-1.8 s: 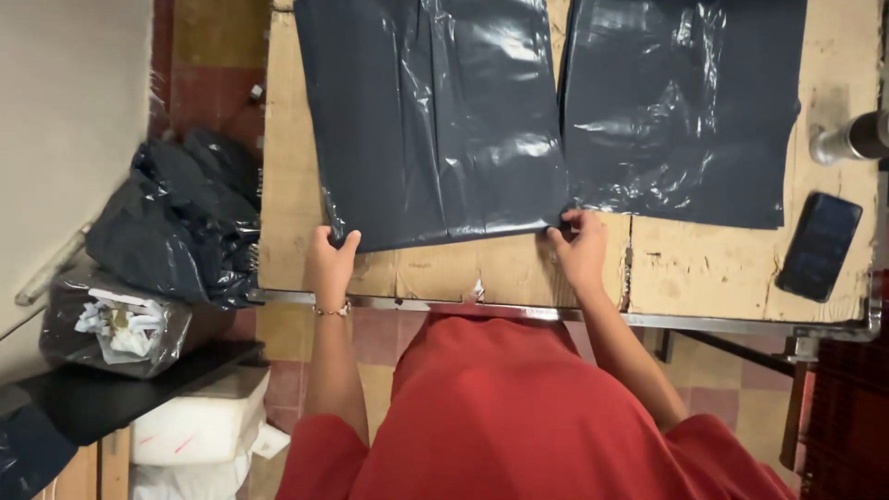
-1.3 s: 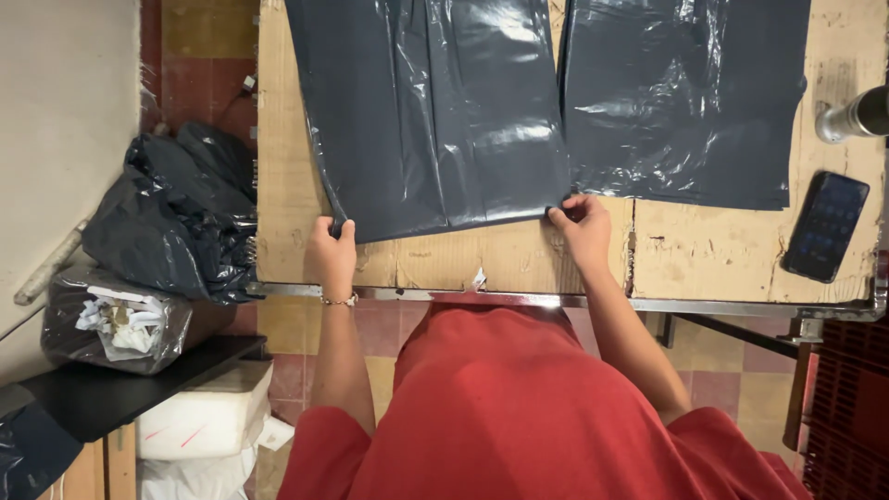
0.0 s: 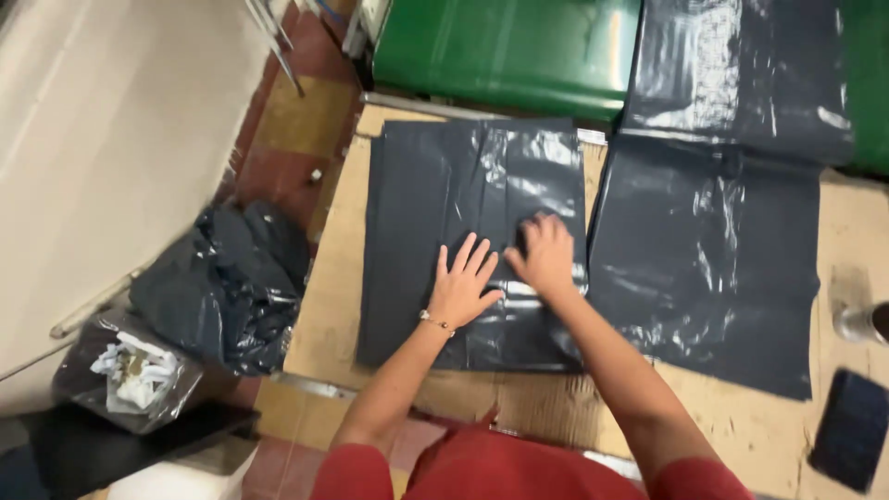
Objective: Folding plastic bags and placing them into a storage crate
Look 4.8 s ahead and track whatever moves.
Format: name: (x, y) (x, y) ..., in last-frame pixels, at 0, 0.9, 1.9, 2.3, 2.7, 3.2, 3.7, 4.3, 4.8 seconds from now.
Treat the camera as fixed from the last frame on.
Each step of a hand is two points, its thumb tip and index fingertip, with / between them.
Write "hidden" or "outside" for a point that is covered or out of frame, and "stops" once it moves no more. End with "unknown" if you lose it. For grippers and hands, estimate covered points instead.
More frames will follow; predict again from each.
black plastic bag: (475, 243) (484, 259) (477, 303) (475, 344) (499, 317) (431, 282) stops
black plastic bag: (722, 187) (722, 187) (722, 187) (722, 187) (722, 187) (722, 187) (720, 250) (720, 367) (663, 326)
left hand: (502, 296)/(496, 255) (394, 200)/(438, 206) (412, 364)/(410, 362) (453, 320)/(457, 339) (442, 298)/(426, 300) (440, 266)/(423, 233) (592, 292)/(615, 280) outside (619, 212)/(605, 192)
right hand: (506, 253)/(524, 224) (557, 201)/(566, 191) (459, 380)/(448, 348) (483, 425)/(478, 414) (542, 356)/(532, 361) (598, 349)/(624, 331) (614, 301)/(625, 304) (682, 383)/(673, 376) (856, 325)/(863, 325)

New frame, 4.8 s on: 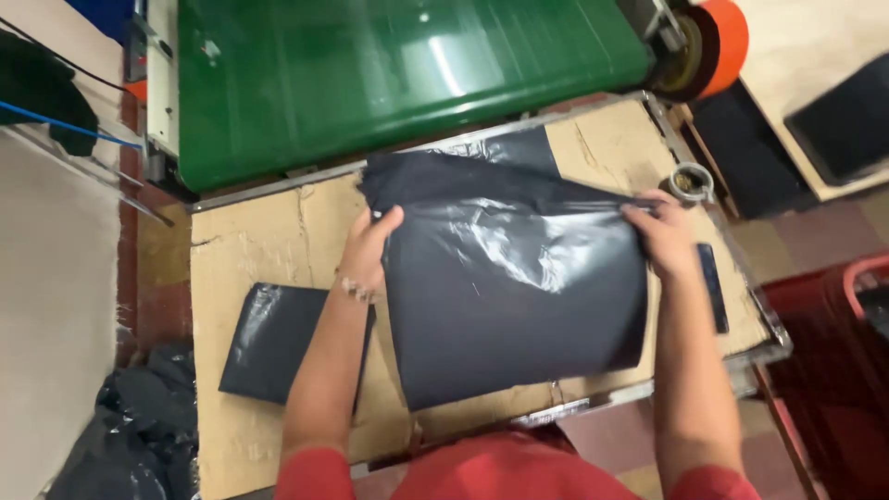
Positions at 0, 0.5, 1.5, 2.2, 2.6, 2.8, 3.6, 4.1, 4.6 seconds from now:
black plastic bag: (514, 278) (491, 254) (497, 287) (497, 299) (519, 306) (543, 319) (588, 314) (311, 329) (318, 341)
left hand: (404, 208)/(393, 197) (392, 199)/(374, 198) (381, 243)/(431, 237) (457, 383)/(444, 348) (517, 395)/(506, 387) (519, 307)/(523, 311) (543, 305)/(522, 302) (238, 330)/(218, 342) (272, 325)/(253, 316)
right hand: (625, 209)/(632, 206) (555, 164)/(563, 167) (573, 235)/(569, 226) (602, 326)/(587, 312) (499, 401)/(494, 367) (530, 393)/(526, 379) (595, 345)/(596, 331) (363, 335)/(366, 325) (358, 353)/(367, 305)

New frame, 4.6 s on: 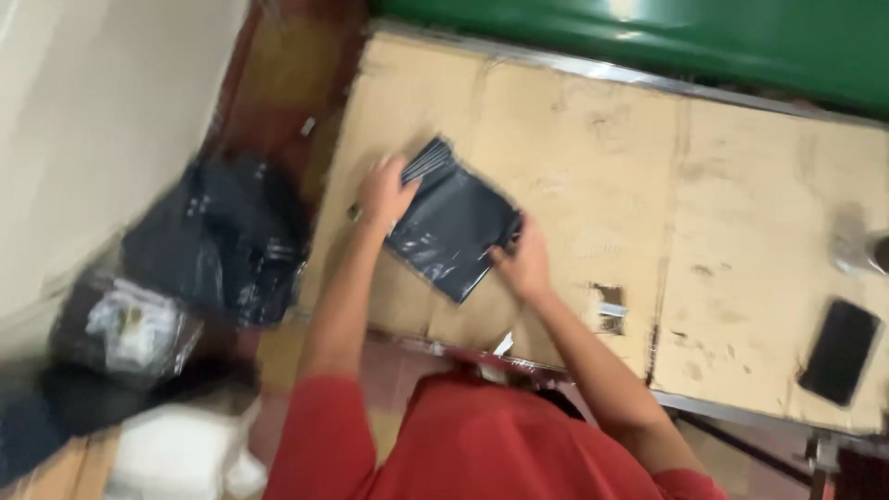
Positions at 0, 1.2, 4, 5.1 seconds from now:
black plastic bag: (450, 219) outside hidden hidden
left hand: (418, 183)/(404, 165) outside (547, 207)/(544, 205) (483, 107)/(471, 111)
right hand: (492, 250)/(521, 210) outside outside (733, 162)/(725, 163)

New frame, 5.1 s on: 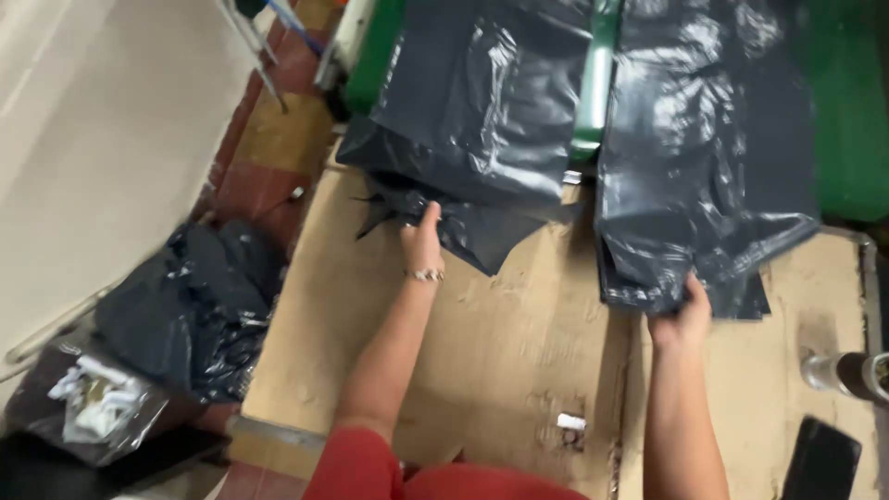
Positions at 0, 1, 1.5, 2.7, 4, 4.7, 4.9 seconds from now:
black plastic bag: (475, 118) (433, 285) (398, 425) (442, 252) (445, 265) (449, 276) (433, 315)
black plastic bag: (706, 153) (673, 252) stops
left hand: (437, 207)/(428, 208) (394, 434)/(405, 388) outside (343, 366)/(316, 363) (481, 328)/(476, 280) (374, 208)/(422, 223) (331, 230)/(359, 227)
right hand: (686, 268)/(679, 266) (505, 382)/(525, 345) outside (517, 374)/(550, 361) (512, 179)/(551, 167) (526, 230)/(530, 220) (516, 346)/(511, 344)

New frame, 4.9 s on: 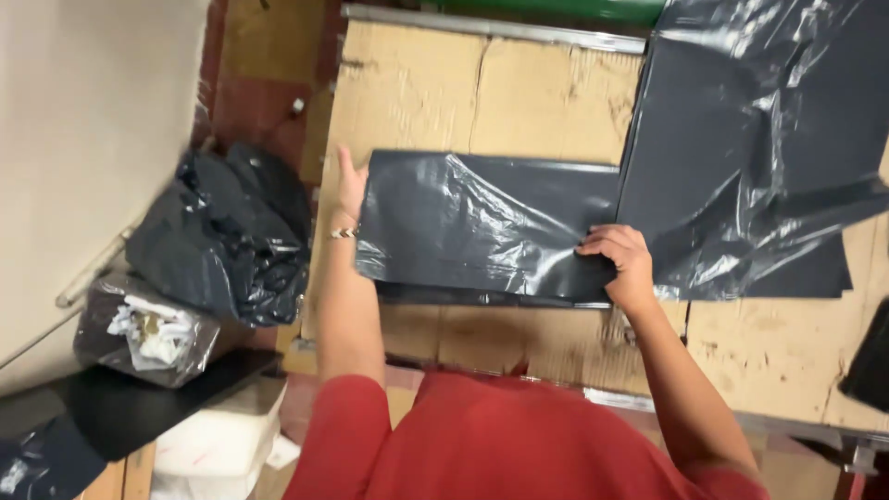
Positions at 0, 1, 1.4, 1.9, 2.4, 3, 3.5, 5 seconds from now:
black plastic bag: (486, 228) (489, 286) (521, 271) (457, 237) (462, 247) stops
black plastic bag: (750, 153) (750, 153) (750, 153) (750, 153) (772, 144) (841, 348) (686, 203) (709, 239)
left hand: (364, 141)/(392, 135) (475, 355)/(458, 346) (453, 244)/(436, 253) (417, 216)/(394, 206) (660, 290)/(688, 242) outside (532, 137)/(568, 150) (606, 185)/(630, 179)
right hand: (583, 253)/(578, 252) (463, 378)/(459, 359) (557, 310)/(541, 312) (698, 308)/(699, 301) (849, 202)/outside outside (856, 190)/(843, 190) (865, 187)/(872, 178)

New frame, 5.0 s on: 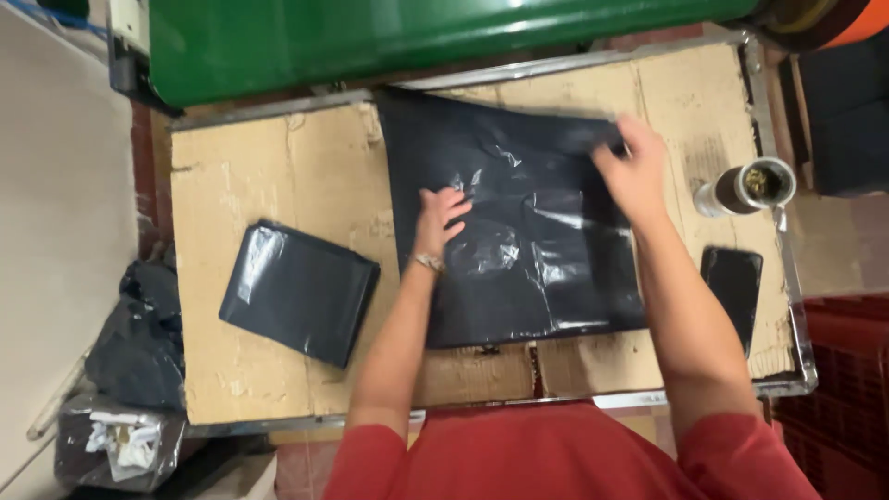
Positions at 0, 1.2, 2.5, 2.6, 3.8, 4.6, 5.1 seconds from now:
black plastic bag: (521, 222) (545, 305) (297, 291) (295, 289) outside outside outside
left hand: (428, 197)/(452, 185) (542, 350)/(527, 340) (240, 282)/(220, 289) (241, 275)/(221, 279) outside outside outside
right hand: (598, 145)/(596, 137) (522, 379)/(517, 352) (376, 305)/(379, 294) (361, 301)/(365, 291) outside outside outside

